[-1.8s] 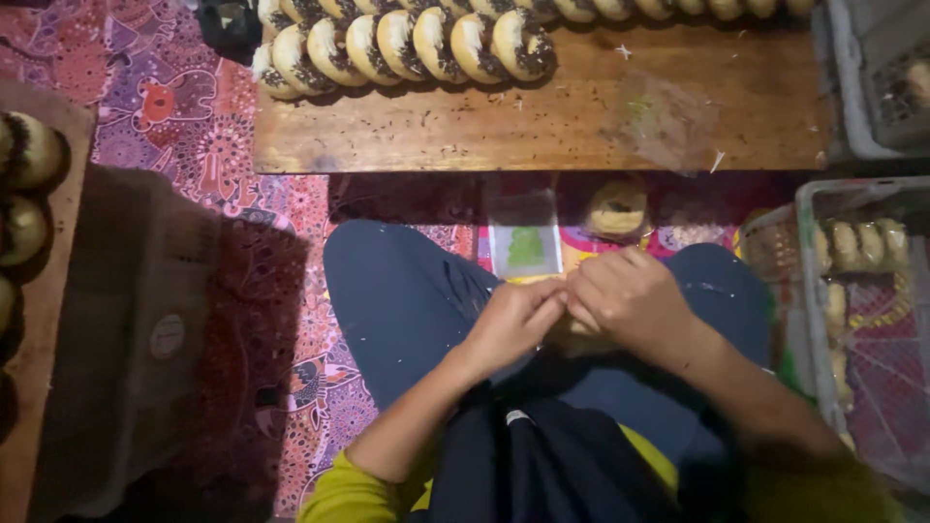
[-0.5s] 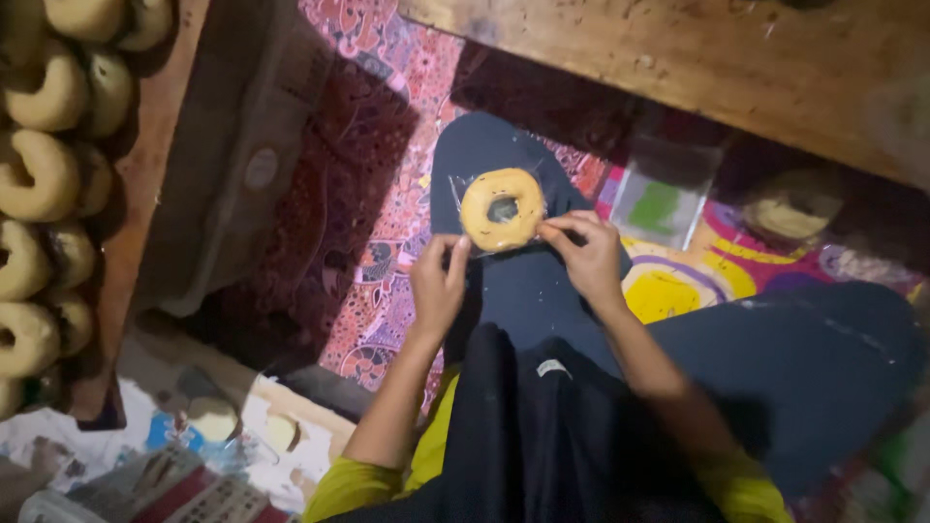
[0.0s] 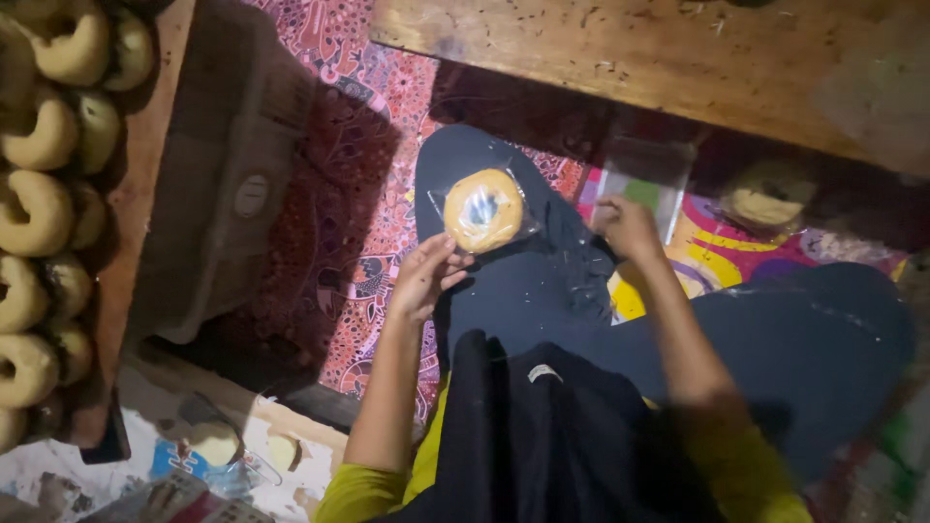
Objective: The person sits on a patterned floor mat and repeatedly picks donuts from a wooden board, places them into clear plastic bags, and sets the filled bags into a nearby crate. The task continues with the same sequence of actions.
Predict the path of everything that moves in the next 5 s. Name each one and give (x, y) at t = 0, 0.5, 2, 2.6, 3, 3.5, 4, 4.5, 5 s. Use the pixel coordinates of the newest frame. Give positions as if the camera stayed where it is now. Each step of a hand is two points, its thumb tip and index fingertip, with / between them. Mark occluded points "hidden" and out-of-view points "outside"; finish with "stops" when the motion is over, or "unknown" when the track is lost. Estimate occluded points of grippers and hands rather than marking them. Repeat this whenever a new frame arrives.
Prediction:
bagged donut: (484, 211) (734, 203) outside outside stops
stack of bagged donuts: (769, 195) (769, 195) outside outside stops
chocolate sprinkle donut: outside outside outside outside outside outside outside (687, 66) (692, 111)
clear plastic bag with green logo: (879, 94) (879, 94) (879, 94) (860, 173) (618, 302) (538, 254) (452, 214) (436, 232) (536, 175)
left hand: (453, 242)/(459, 235) (606, 218)/(614, 215) (607, 285)/(614, 265) (547, 258)/(556, 230) (634, 214)/(658, 184) (575, 178)/(598, 196) (441, 187)/(475, 176) (406, 215)/(432, 207) (492, 153)/(527, 145)
right hand: (589, 212)/(590, 201) (726, 217)/(725, 212) outside (849, 197)/(851, 216) (688, 237)/(705, 204) (554, 238)/(567, 219) (539, 234)/(533, 189) (657, 93)/(754, 2) (643, 143)/(800, 80)

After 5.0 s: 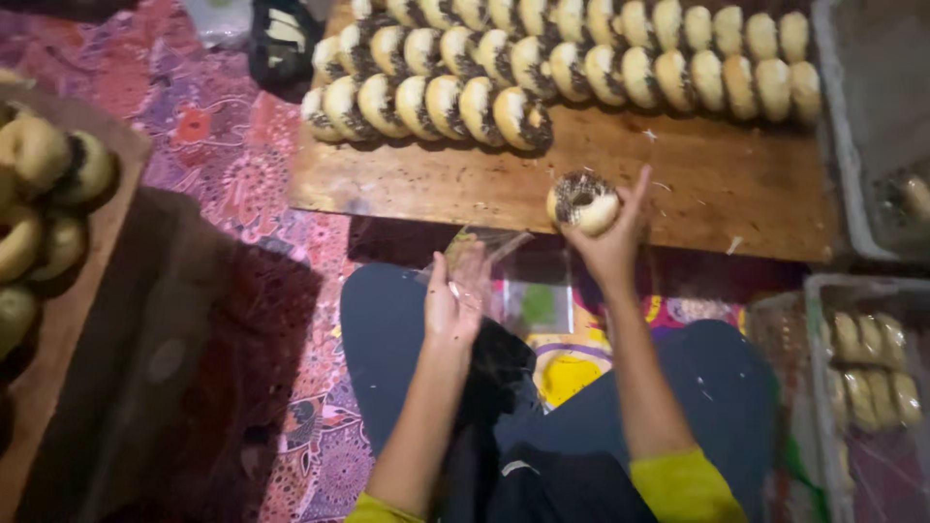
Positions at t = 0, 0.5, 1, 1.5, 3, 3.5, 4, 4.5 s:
chocolate sprinkle donut: (584, 203) (539, 258) (569, 324) (540, 370) (525, 290) (600, 206) stops
clear plastic bag with green logo: (477, 269) (529, 265) (560, 336) (519, 402) (515, 296) (600, 206) stops
clear plastic bag with green logo: hidden hidden hidden hidden hidden (543, 319) (539, 311) (417, 283)
left hand: (433, 256)/(462, 245) (527, 262)/(538, 250) (526, 290)/(531, 275) (518, 334)/(541, 330) (503, 326)/(490, 292) (510, 328)/(503, 292) (509, 302)/(487, 272) (387, 279)/(411, 268)
right hand: (555, 232)/(650, 177) (537, 300)/(633, 228) (582, 281)/(578, 280) (652, 282)/(660, 269) (571, 282)/(583, 273) (509, 294)/(512, 281) (522, 302)/(522, 294) (494, 151)/(546, 113)

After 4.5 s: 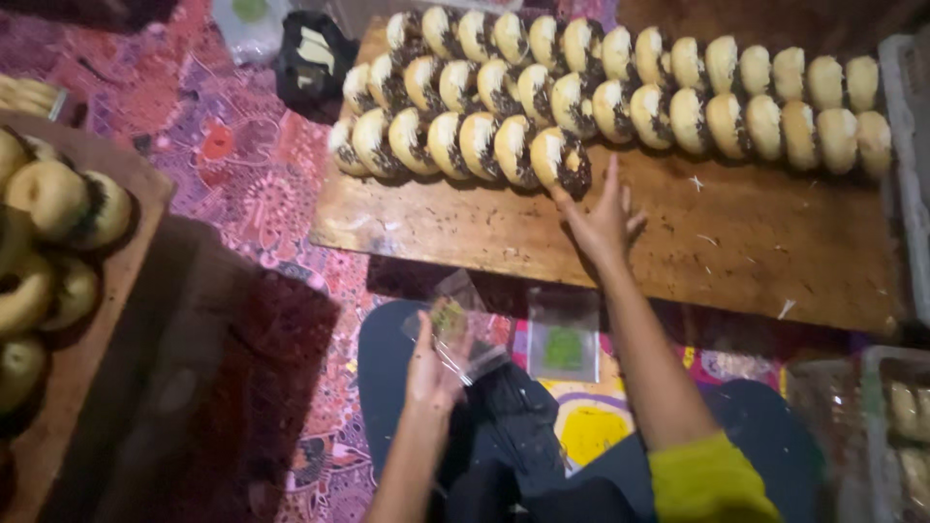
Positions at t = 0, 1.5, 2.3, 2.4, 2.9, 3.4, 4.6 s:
chocolate sprinkle donut: (559, 161) (615, 287) (686, 450) (665, 454) (629, 441) (462, 336) (663, 321)
clear plastic bag with green logo: (455, 325) (587, 271) (639, 422) (618, 430) (580, 422) (454, 330) (661, 313)
left hand: (424, 319)/(449, 307) (585, 271)/(584, 254) (618, 387)/(619, 380) (588, 387)/(596, 377) (572, 389)/(616, 383) (425, 363)/(421, 361) (318, 211)/(325, 205)
right hand: (555, 198)/(615, 162) (613, 325)/(712, 269) (654, 383)/(669, 372) (698, 354)/(712, 349) (597, 457)/(574, 393) (501, 335)/(498, 327) (677, 309)/(688, 312)

